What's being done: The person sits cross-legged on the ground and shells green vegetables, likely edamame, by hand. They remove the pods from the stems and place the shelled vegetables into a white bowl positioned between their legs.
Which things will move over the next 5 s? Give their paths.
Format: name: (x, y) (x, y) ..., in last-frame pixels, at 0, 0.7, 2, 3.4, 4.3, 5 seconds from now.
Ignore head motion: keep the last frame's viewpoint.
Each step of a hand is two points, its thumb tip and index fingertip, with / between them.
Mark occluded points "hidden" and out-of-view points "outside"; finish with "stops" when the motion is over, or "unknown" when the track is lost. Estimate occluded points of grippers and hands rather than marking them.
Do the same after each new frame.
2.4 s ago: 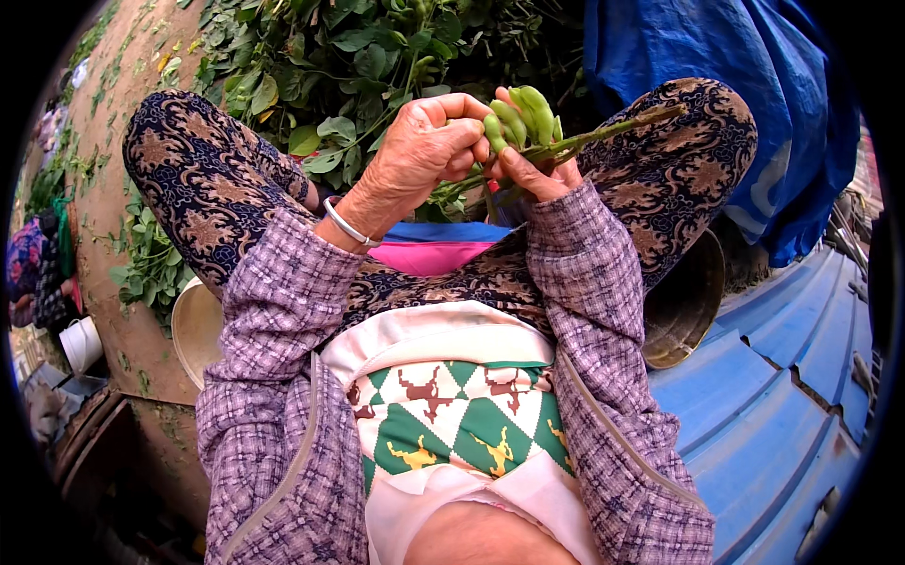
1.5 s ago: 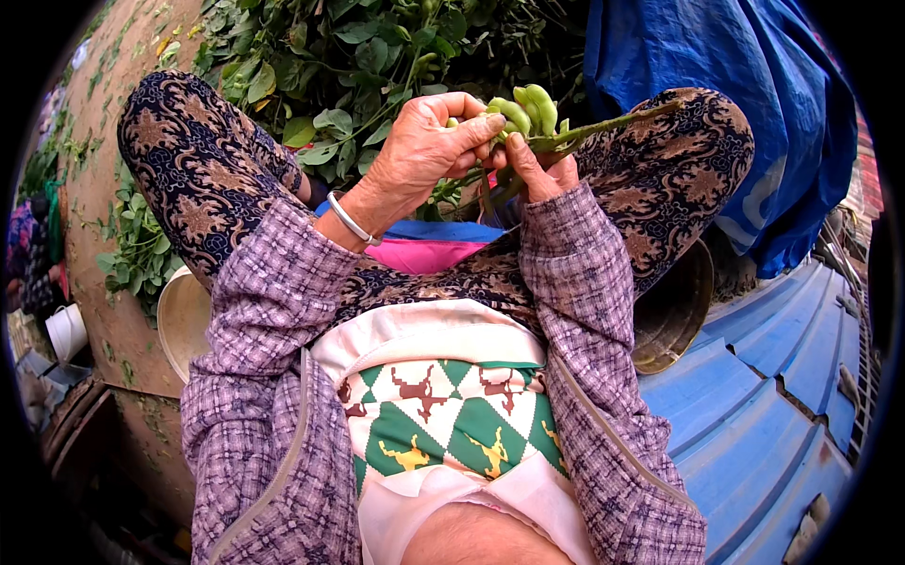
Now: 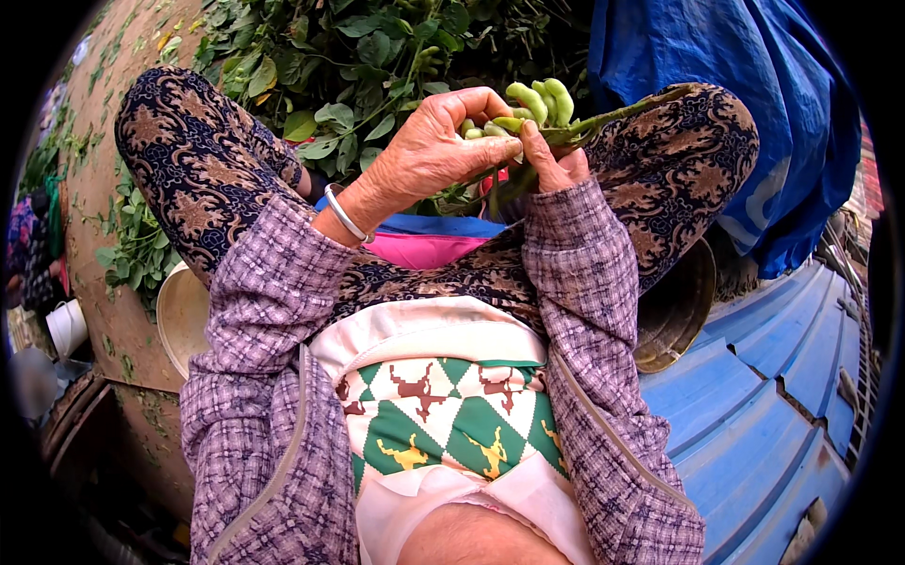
soybean stalk with green pods: (549, 133) (540, 136) (559, 125) (567, 37) (547, 43) (550, 63)
left hand: (521, 146)/(517, 131) (482, 131)/(491, 128) (184, 279)/(186, 275) outside/(509, 7) (502, 10)/(494, 26) (509, 26)/(499, 43)
right hand: (524, 124)/(524, 96) (506, 134)/(506, 104) (565, 104)/(549, 75) (524, 28)/(525, 7) (503, 39)/(506, 10) (524, 44)/(530, 21)

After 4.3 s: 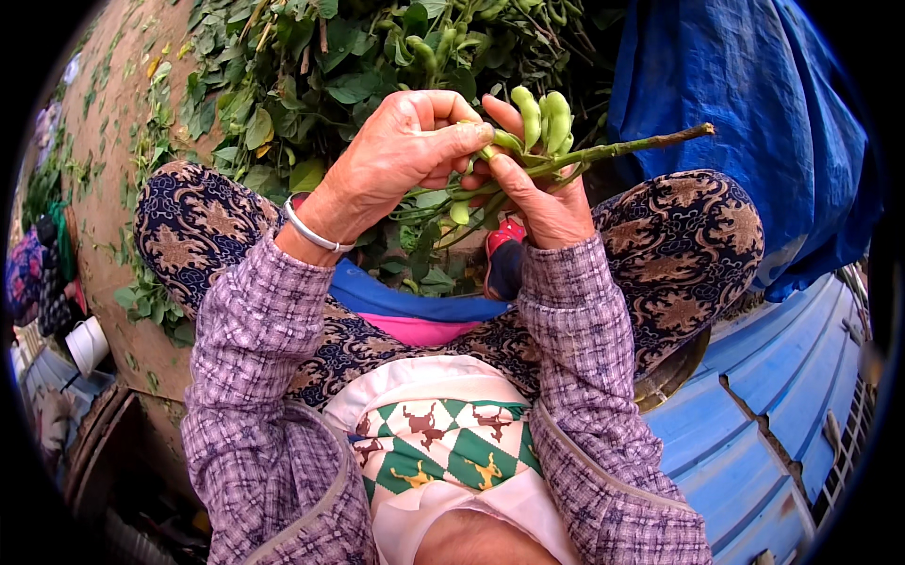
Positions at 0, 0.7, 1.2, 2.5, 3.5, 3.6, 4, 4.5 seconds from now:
soybean stalk with green pods: (544, 153) (548, 168) (538, 175) (529, 168) (544, 174) (543, 171) (530, 188) (535, 196)
left hand: (495, 128)/(487, 142) (502, 146)/(492, 158) (490, 159)/(482, 169) (496, 183)/(493, 184) (481, 260)/(515, 235) (484, 260)/(514, 236) (468, 188)/(487, 187) (472, 204)/(493, 196)
right hand: (497, 156)/(503, 101) (520, 151)/(531, 108) (500, 172)/(511, 114) (489, 186)/(501, 120) (555, 154)/(520, 146) (551, 155)/(518, 143) (494, 195)/(498, 137) (492, 210)/(500, 139)

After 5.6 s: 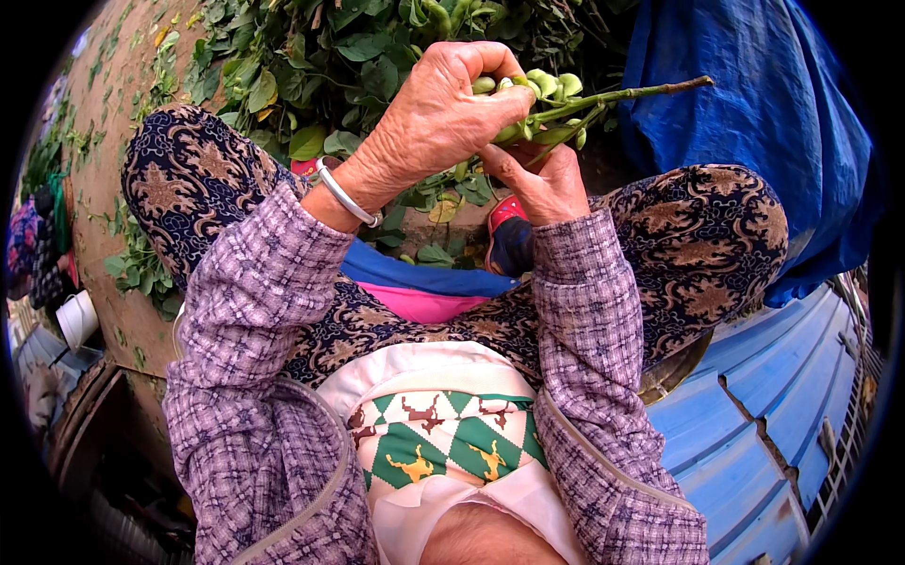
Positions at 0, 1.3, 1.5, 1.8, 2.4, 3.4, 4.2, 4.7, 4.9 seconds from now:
soybean stalk with green pods: (552, 110) (576, 119) (585, 126) (595, 129) (600, 136) (542, 133) (583, 135) (601, 142) (600, 143)
left hand: (531, 95)/(521, 97) (521, 95)/(504, 121) (515, 95)/(516, 115) (506, 96)/(524, 103) (524, 106)/(537, 107) (515, 116)/(498, 123) (533, 135)/(526, 125) (555, 165)/(557, 150) (548, 152)/(551, 140)
right hand: (484, 153)/(489, 127) (522, 131)/(506, 125) (523, 133)/(508, 125) (541, 127)/(517, 124) (553, 130)/(524, 116) (486, 151)/(497, 139) (532, 128)/(517, 117) (547, 125)/(528, 101) (553, 119)/(517, 101)

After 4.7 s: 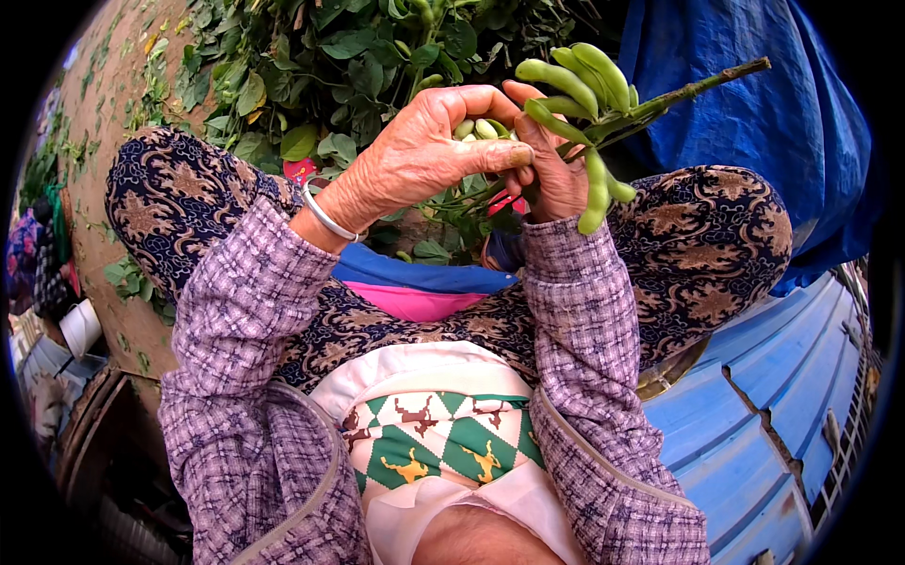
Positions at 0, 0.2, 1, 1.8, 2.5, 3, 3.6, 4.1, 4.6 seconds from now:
soybean stalk with green pods: (585, 127) (584, 128) (589, 114) (576, 107) (585, 128) (593, 135) (561, 120) (508, 93) (544, 81)
left hand: (535, 150)/(539, 135) (528, 136)/(532, 126) (522, 172)/(542, 156) (503, 180)/(530, 161) (492, 102)/(507, 108) (501, 116)/(515, 117) (485, 106)/(480, 106) (377, 94)/(398, 90) (212, 321)/(219, 318)
right hand: (529, 111)/(510, 89) (534, 105)/(500, 90) (589, 102)/(543, 83) (569, 96)/(514, 81) (518, 113)/(516, 66) (525, 124)/(518, 74) (488, 123)/(485, 90) (458, 144)/(438, 147) (510, 105)/(472, 122)

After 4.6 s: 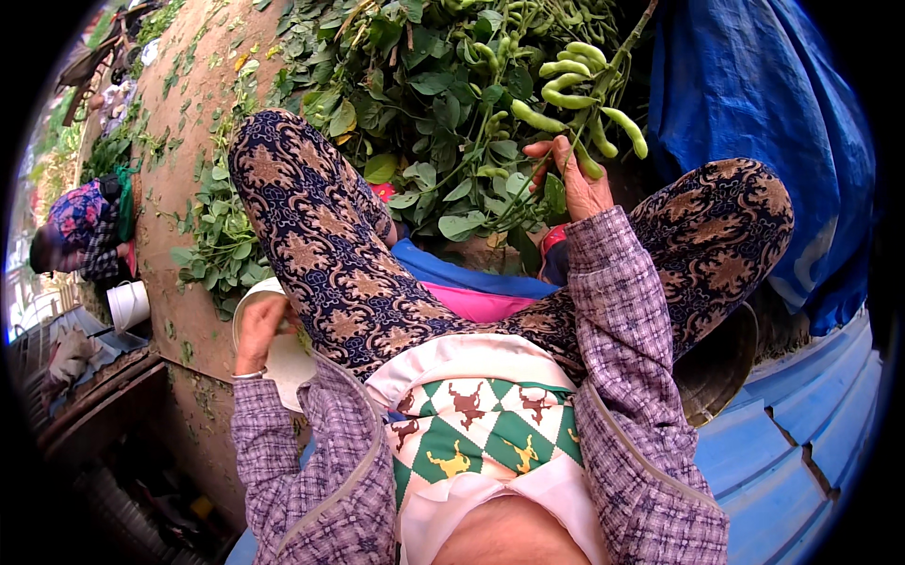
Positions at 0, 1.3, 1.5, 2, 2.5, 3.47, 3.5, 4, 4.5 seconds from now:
soybean stalk with green pods: (583, 116) (340, 248) (227, 330) (108, 327) hidden hidden hidden hidden hidden
leafy soybean stalk with green pods: (496, 62) (526, 68) (538, 72) (571, 70) (595, 115) (593, 113) (590, 112) (589, 110) (607, 119)
left hand: (282, 307)/(288, 307) (388, 270)/(379, 226) (194, 324)/(203, 280) (96, 336)/(107, 346) (388, 72)/(392, 59) (558, 42)/(572, 49) (554, 42)/(569, 47) (554, 51)/(566, 54) (572, 53)/(580, 52)
right hand: (559, 134)/(531, 150) (513, 81)/(547, 77) (529, 90)/(558, 79) (577, 73)/(575, 58) (577, 118)/(562, 84) (597, 91)/(586, 75) (596, 91)/(585, 75) (601, 103)/(587, 90) (595, 96)/(585, 85)

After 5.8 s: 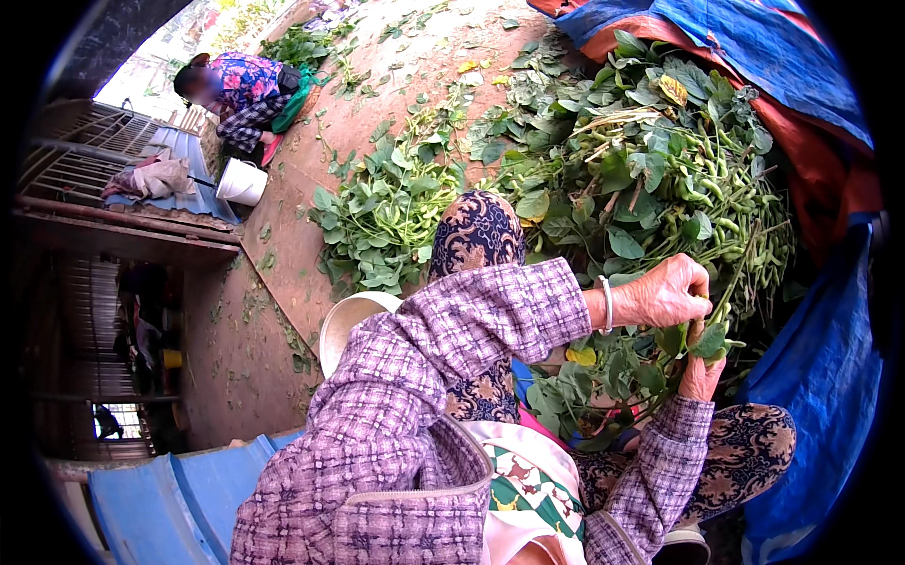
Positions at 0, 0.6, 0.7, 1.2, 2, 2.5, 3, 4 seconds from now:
leafy soybean stalk with green pods: (693, 339) (703, 345) (703, 346) (704, 348) (703, 348) (699, 355) (695, 367) (701, 361)
left hand: (704, 309)/(695, 309) (713, 322)/(706, 317) (713, 326)/(706, 319) (710, 331)/(706, 328) (686, 335)/(690, 320) (697, 301)/(703, 305) (714, 322)/(708, 328) (708, 321)/(712, 328)
right hand: (701, 321)/(698, 317) (720, 331)/(714, 321) (718, 333)/(715, 318) (715, 329)/(711, 318) (710, 326)/(708, 320) (714, 329)/(713, 326) (705, 325)/(693, 327) (718, 328)/(704, 331)

